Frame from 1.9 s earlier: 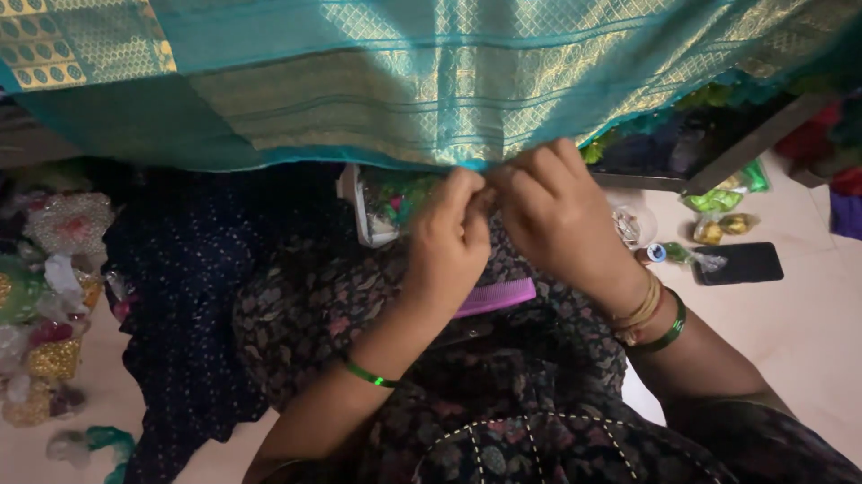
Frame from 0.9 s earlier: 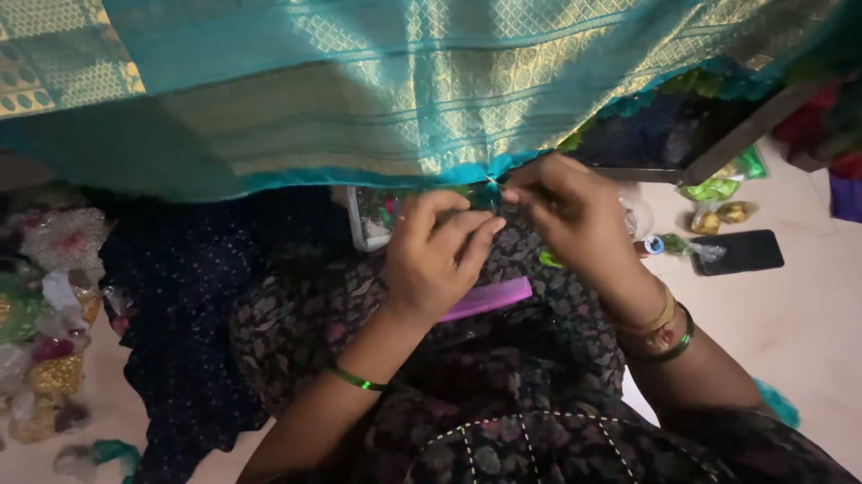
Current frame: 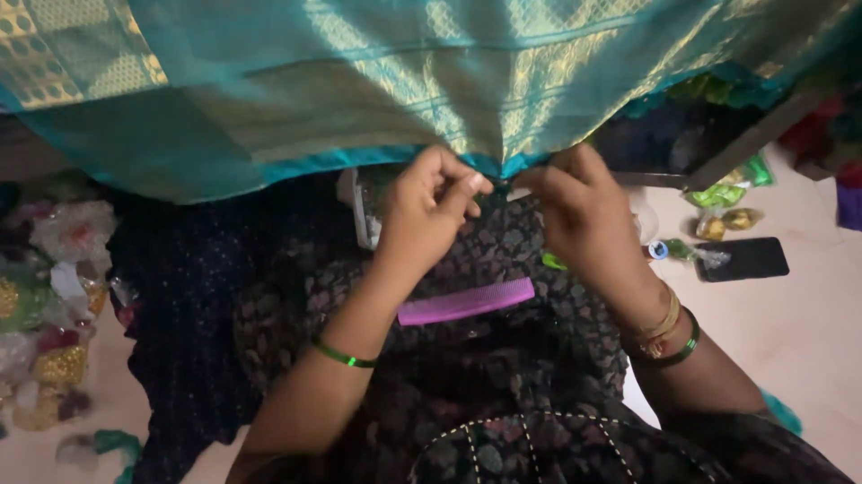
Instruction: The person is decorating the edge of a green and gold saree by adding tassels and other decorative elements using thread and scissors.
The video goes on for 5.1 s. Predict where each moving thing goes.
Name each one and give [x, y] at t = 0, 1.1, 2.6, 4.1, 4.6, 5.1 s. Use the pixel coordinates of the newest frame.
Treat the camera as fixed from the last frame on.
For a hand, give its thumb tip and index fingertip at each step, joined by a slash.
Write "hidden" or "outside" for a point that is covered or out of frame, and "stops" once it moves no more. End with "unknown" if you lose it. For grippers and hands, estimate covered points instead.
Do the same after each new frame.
teal and gold saree: [438, 81] [423, 73] [407, 76] stops
black-handled scissors: hidden hidden hidden [561, 251] [556, 242] [512, 279]
left hand: [476, 176]/[470, 180] [484, 179]/[478, 171] [471, 187]/[468, 184] [449, 167]/[440, 173] [451, 173]/[442, 176] [389, 190]/[440, 198]
right hand: [543, 198]/[519, 184] [503, 179]/[491, 161] [504, 257]/[501, 250] [622, 312]/[625, 320] [613, 305]/[620, 313] [549, 345]/[547, 330]

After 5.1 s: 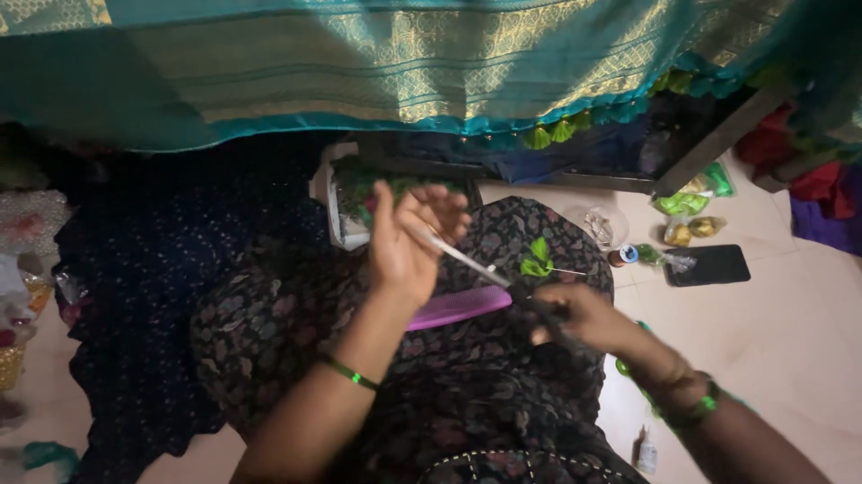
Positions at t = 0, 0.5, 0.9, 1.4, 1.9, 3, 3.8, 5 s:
black-handled scissors: [498, 277] [447, 257] [512, 289] [596, 215] [598, 183] [581, 205] [478, 291] [483, 293]
thin metal needle: hidden hidden hidden hidden [449, 161] [434, 180] hidden [505, 252]
left hand: [377, 182]/[431, 192] [290, 193]/[382, 210] [365, 166]/[428, 181] [470, 150]/[475, 152] [443, 176]/[446, 178] [428, 190]/[425, 190] [440, 230]/[452, 231] [491, 264]/[498, 264]
right hand: [533, 344]/[531, 329] [479, 306]/[476, 268] [510, 332]/[509, 306] [620, 286]/[638, 249] [655, 267]/[665, 205] [635, 259]/[637, 217] [490, 269]/[485, 240] [527, 242]/[525, 242]

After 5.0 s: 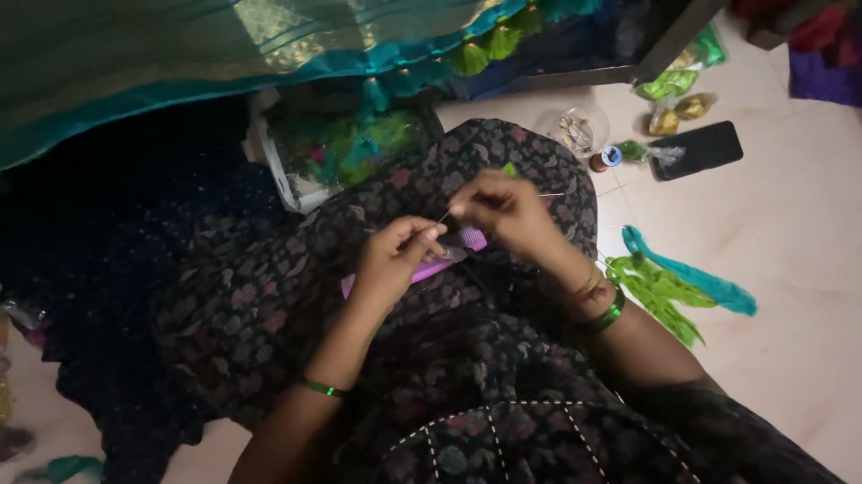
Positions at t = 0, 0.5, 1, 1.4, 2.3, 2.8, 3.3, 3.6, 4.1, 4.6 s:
teal and gold saree: [269, 30] [269, 30] [269, 30] [269, 30] [269, 30] [269, 30] [269, 30] [269, 30] [238, 73] [281, 13]
black-handled scissors: [450, 253] [450, 253] [450, 253] [450, 253] [551, 153] [474, 124] [443, 141] [464, 166] [461, 278] [473, 325]
left hand: [432, 233]/[440, 231] [417, 250]/[424, 248] [332, 132]/[335, 121] [382, 103]/[390, 104] [384, 110]/[401, 110] [374, 121]/[391, 124] [372, 124]/[386, 126] [375, 154]/[361, 127] [323, 103]/[349, 77] [441, 120]/[455, 128]
right hand: [462, 205]/[461, 204] [597, 123]/[597, 118] [501, 275]/[489, 259] [493, 295]/[486, 269] [584, 222]/[591, 190] [551, 190]/[570, 134] [529, 201]/[555, 144] [560, 196]/[561, 168] [544, 301]/[521, 268] [495, 256]/[481, 241]

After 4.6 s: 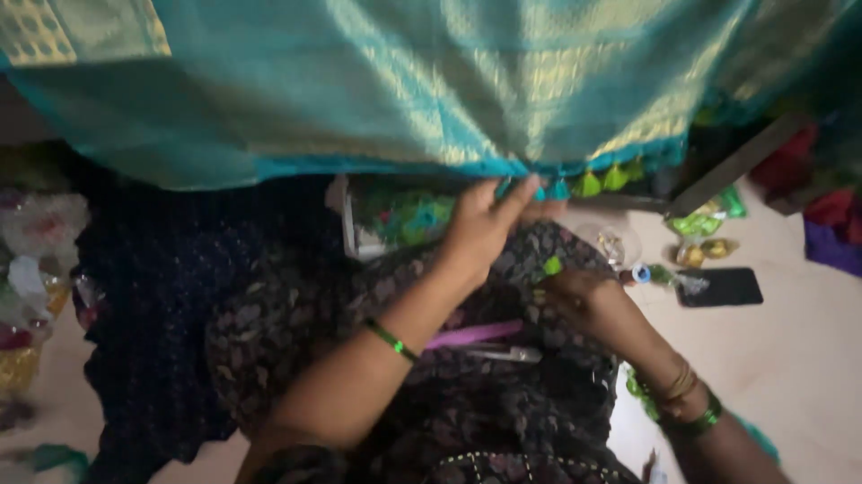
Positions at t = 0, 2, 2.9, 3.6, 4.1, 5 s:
teal and gold saree: [431, 81] [555, 74] [484, 159] stops
left hand: [535, 184]/[542, 194] outside outside outside unknown

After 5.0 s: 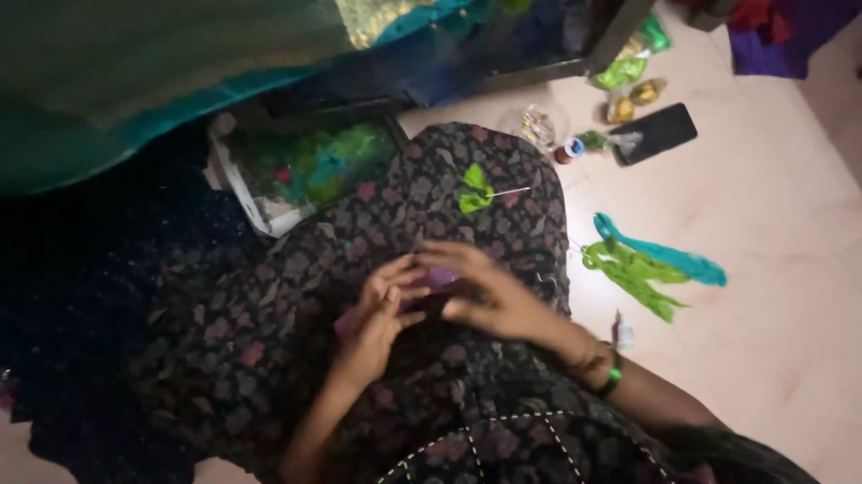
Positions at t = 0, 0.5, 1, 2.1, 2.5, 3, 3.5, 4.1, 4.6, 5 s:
long lime green thread bundle: [642, 265] [642, 265] [642, 265] [642, 265] [642, 265] [642, 265] [644, 269] [610, 167] [385, 344] [295, 338]
left hand: [397, 294]/[403, 269] [384, 295]/[425, 311] [394, 297]/[410, 351] [405, 292]/[418, 289] [371, 272]/[400, 248] [384, 272]/[401, 271] [388, 278]/[404, 277] [416, 267]/[433, 260] [418, 311]/[418, 313] [428, 296]/[422, 266]
right hand: [446, 309]/[431, 265] [395, 382]/[359, 316] [402, 390]/[359, 322] [410, 373]/[352, 309] [447, 288]/[437, 228] [585, 257]/[583, 250] [568, 259]/[569, 249] [636, 215]/[630, 202] [726, 160]/[702, 151] [440, 301]/[442, 284]

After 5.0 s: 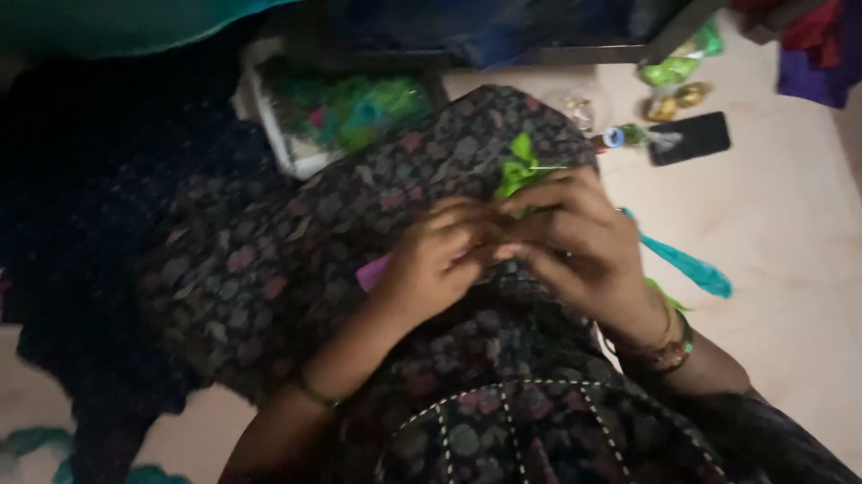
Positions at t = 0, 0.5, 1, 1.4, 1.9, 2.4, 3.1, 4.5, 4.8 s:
pink comb: [376, 273] [376, 273] [376, 273] [377, 248] [453, 271] [647, 129] [592, 143] [631, 131] [629, 129]
long lime green thread bundle: hidden [232, 233] outside [81, 244] [572, 23] [616, 129] [575, 132] [571, 130] [535, 90]
short lime green thread tuft on a needle: [520, 161] [548, 158] [281, 231] [288, 232] stops
left hand: [489, 244]/[489, 212] [198, 230]/[209, 236] outside outside [549, 51]/[550, 38] [480, 209]/[485, 215] [458, 207]/[463, 208] [460, 210]/[460, 214] [410, 150]/[412, 145]
right hand: [512, 248]/[520, 230] [581, 185]/[587, 173] [327, 218]/[321, 212] [448, 230]/[446, 208] [534, 252]/[528, 237] [643, 187]/[649, 180] [617, 201]/[619, 190] [641, 193]/[641, 184] [652, 183]/[648, 182]

